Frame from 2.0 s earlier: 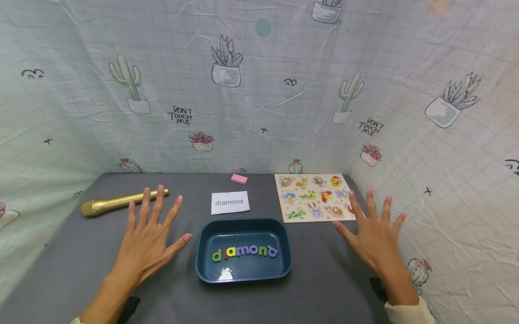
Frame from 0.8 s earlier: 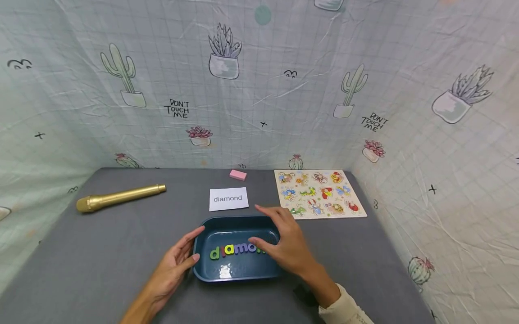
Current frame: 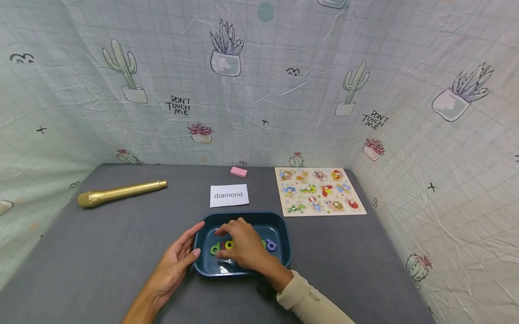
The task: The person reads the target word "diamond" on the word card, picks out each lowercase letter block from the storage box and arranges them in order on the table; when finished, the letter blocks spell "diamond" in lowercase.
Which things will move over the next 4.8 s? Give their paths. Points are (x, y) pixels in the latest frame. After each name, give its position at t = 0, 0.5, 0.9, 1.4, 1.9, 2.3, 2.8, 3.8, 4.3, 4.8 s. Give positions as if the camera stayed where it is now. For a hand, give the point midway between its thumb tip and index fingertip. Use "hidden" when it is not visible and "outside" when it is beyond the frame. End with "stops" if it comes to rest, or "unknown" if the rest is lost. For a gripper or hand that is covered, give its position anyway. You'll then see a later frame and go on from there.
green letter d block: (215, 249) (215, 249) (216, 249) (231, 241) (262, 226) (283, 219) (293, 224) (296, 230) stops
right hand: (213, 247) (209, 251) (210, 251) (227, 242) (258, 229) (280, 221) (291, 225) (293, 227) (272, 224) (239, 236)

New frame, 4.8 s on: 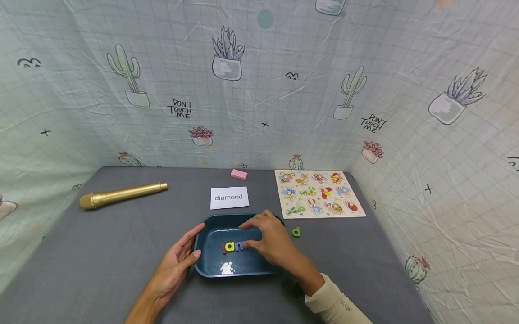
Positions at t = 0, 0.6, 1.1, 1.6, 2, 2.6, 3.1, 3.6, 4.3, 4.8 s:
red letter i block: (224, 248) (224, 248) (224, 248) (226, 244) (237, 237) (263, 228) (286, 221) (301, 224) (304, 232) (304, 232)
right hand: (239, 238) (221, 248) (220, 252) (221, 246) (233, 239) (259, 229) (283, 222) (298, 225) (303, 232) (300, 229)

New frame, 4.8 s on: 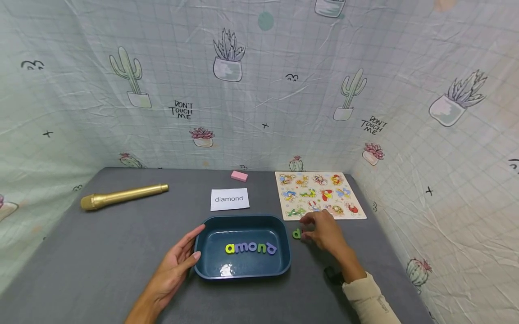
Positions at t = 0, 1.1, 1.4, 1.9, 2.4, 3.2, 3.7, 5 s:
yellow letter a block: (230, 248) (230, 248) (230, 248) (230, 248) (230, 251) (227, 241) (237, 236) (294, 231)
right hand: (300, 230) (238, 238) (227, 242) (227, 249) (227, 252) (224, 243) (235, 237) (291, 231)

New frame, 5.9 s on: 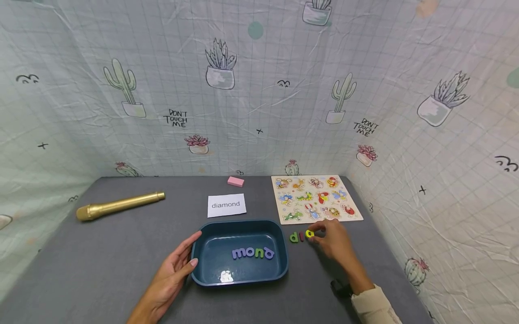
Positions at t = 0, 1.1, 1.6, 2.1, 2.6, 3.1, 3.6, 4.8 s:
purple letter m block: (238, 253) (238, 253) (238, 253) (238, 253) (238, 253) (238, 253) (239, 255) (236, 242)
right hand: (308, 235) (306, 234) (283, 231) (253, 242) (235, 248) (234, 251) (235, 258) (233, 244)

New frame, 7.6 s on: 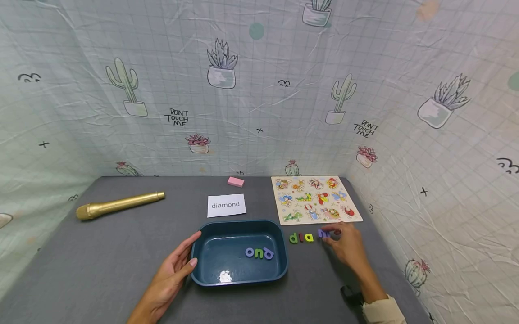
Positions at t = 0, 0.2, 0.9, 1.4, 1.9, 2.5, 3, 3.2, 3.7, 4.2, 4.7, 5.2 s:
right hand: (322, 235) (322, 238) (319, 240) (313, 232) (288, 233) (255, 245) (241, 248) (241, 250) (244, 257) (243, 259) (241, 251) (241, 246)

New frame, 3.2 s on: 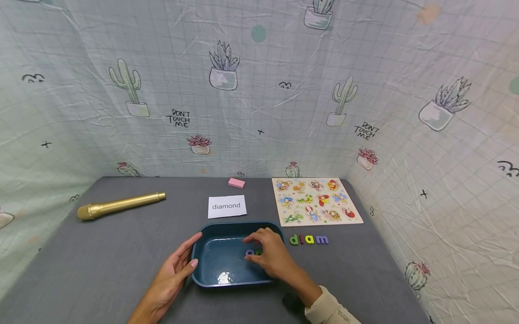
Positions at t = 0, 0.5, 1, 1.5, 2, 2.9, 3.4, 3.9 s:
purple letter o block: (249, 253) (250, 253) (249, 257) (246, 250) (246, 245) (267, 240) (283, 237) (300, 234)
right hand: (242, 251) (244, 258) (244, 260) (241, 252) (242, 247) (263, 242) (278, 238) (298, 235)

